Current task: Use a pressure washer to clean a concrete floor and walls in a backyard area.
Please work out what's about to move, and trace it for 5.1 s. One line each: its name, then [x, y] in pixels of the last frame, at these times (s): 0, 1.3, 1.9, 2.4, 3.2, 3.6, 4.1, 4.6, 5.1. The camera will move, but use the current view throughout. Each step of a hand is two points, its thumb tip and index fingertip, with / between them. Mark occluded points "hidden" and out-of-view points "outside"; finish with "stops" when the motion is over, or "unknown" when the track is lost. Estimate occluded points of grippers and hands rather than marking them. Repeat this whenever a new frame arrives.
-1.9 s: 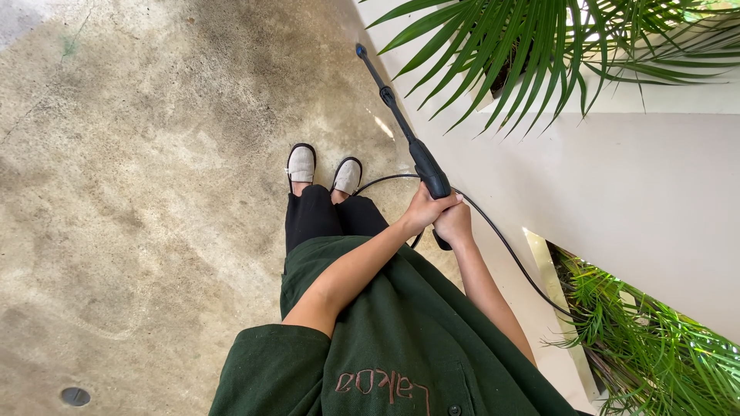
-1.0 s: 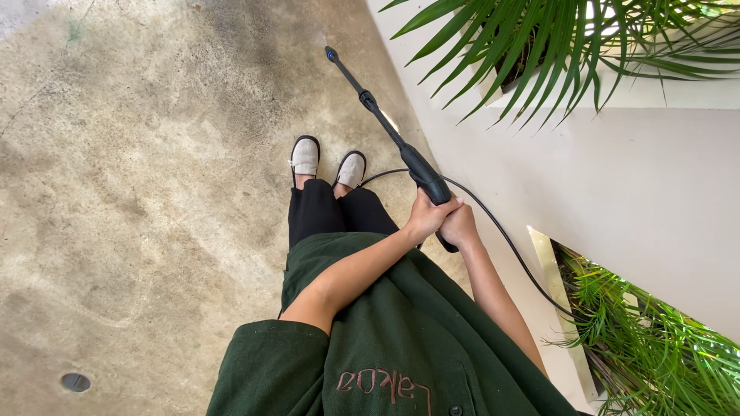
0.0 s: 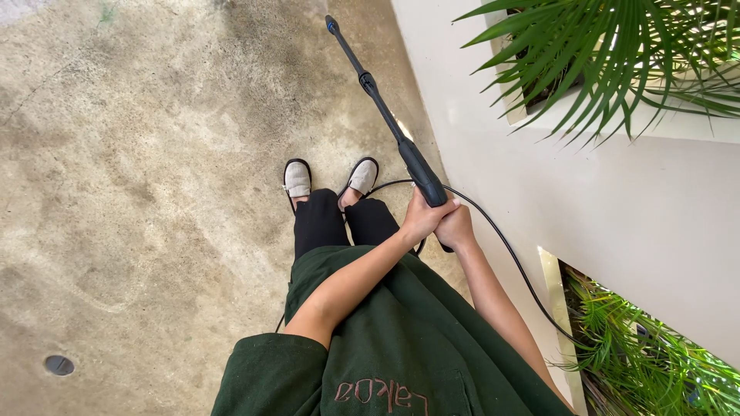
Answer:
black pressure washer spray gun with hose: [405, 146] [321, 175] [355, 184] [369, 186] [368, 182] [364, 177] [374, 153] [417, 115] [408, 51]
left hand: [458, 200]/[437, 186] [372, 228]/[359, 219] [399, 241]/[387, 231] [407, 245]/[394, 233] [405, 242]/[393, 229] [400, 236]/[389, 223] [412, 210]/[403, 201] [456, 168]/[445, 160] [444, 91]/[445, 92]
right hand: [428, 208]/[430, 198] [350, 231]/[357, 221] [373, 243]/[380, 233] [381, 246]/[386, 235] [377, 242]/[385, 232] [374, 238]/[382, 227] [382, 211]/[391, 203] [425, 171]/[433, 170] [415, 100]/[420, 96]

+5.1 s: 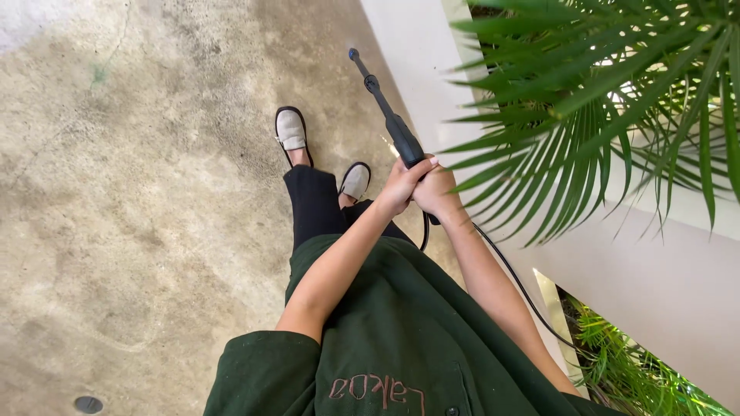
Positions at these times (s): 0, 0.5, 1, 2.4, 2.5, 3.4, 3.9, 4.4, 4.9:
black pressure washer spray gun with hose: [397, 127] [337, 57] [291, 18] outside outside outside outside outside outside
left hand: [433, 161]/[434, 160] [377, 92]/[379, 94] [331, 54]/[334, 58] [335, 47]/[336, 50] [336, 47]/[336, 48] [347, 41]/[339, 34] [336, 24]/[320, 2] [338, 23]/[321, 6] [346, 32]/[331, 20]
right hand: [407, 173]/[412, 166] [349, 107]/[358, 101] [305, 73]/[318, 65] [298, 50]/[315, 45] [299, 49]/[317, 41] [315, 48]/[325, 42] [310, 40]/[319, 27] [305, 34]/[311, 20] [315, 47]/[324, 40]

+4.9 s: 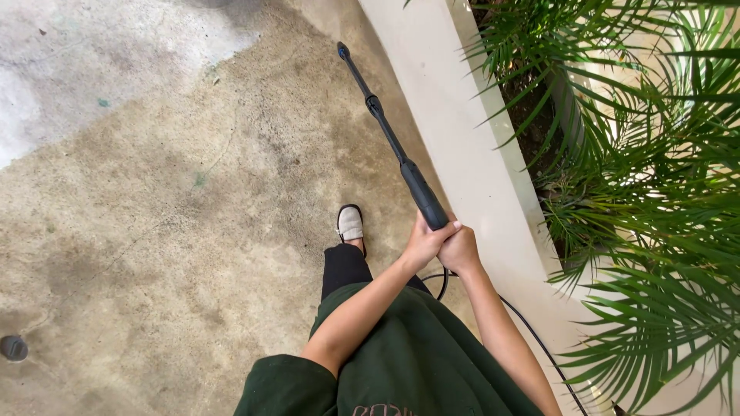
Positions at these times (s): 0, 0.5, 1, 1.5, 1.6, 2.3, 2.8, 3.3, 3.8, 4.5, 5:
black pressure washer spray gun with hose: [409, 171] [413, 203] [428, 215] [443, 233] [442, 234] [432, 229] [428, 228] [426, 227] [432, 233] [504, 311] [516, 338]
left hand: [458, 222]/[442, 207] [460, 242]/[453, 237] [470, 254]/[463, 251] [478, 275]/[470, 268] [479, 278]/[469, 270] [475, 279]/[461, 267] [471, 277]/[458, 265] [469, 278]/[456, 266] [471, 285]/[460, 275] [538, 368]/[523, 349] [550, 396]/[532, 376]
right hand: [430, 226]/[434, 217] [440, 252]/[438, 238] [446, 260]/[449, 253] [453, 276]/[457, 272] [452, 281]/[458, 277] [447, 281]/[452, 269] [445, 281]/[449, 272] [441, 280]/[446, 273] [445, 285]/[449, 275] [508, 365]/[509, 357] [518, 390]/[518, 385]

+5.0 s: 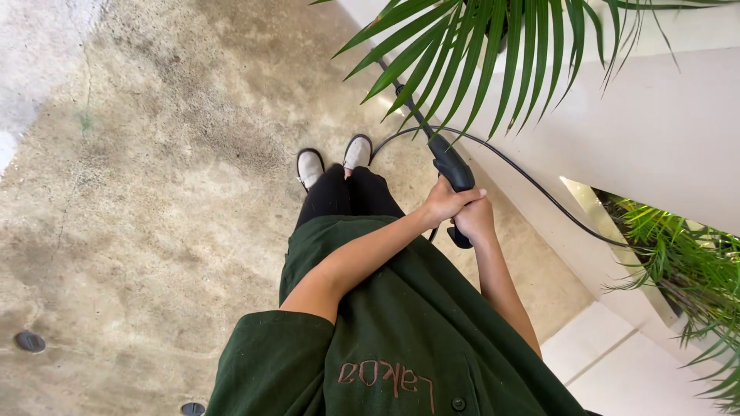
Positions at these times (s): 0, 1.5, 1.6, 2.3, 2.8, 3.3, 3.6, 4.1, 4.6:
black pressure washer spray gun with hose: [438, 144] [471, 227] [473, 226] [474, 232] [469, 199] [442, 187] [434, 195] [452, 209] [472, 139]
left hand: [484, 190]/[467, 181] [520, 287]/[492, 268] [525, 285]/[495, 264] [524, 280]/[499, 261] [515, 249]/[493, 233] [487, 230]/[459, 218] [470, 233]/[449, 222] [410, 237]/[402, 228] [367, 256]/[365, 246]
right hand: [453, 200]/[454, 196] [494, 275]/[491, 274] [497, 277]/[494, 275] [495, 278]/[492, 273] [487, 245]/[486, 250] [459, 235]/[460, 228] [452, 238]/[452, 227] [470, 244]/[474, 233] [512, 154]/[524, 139]

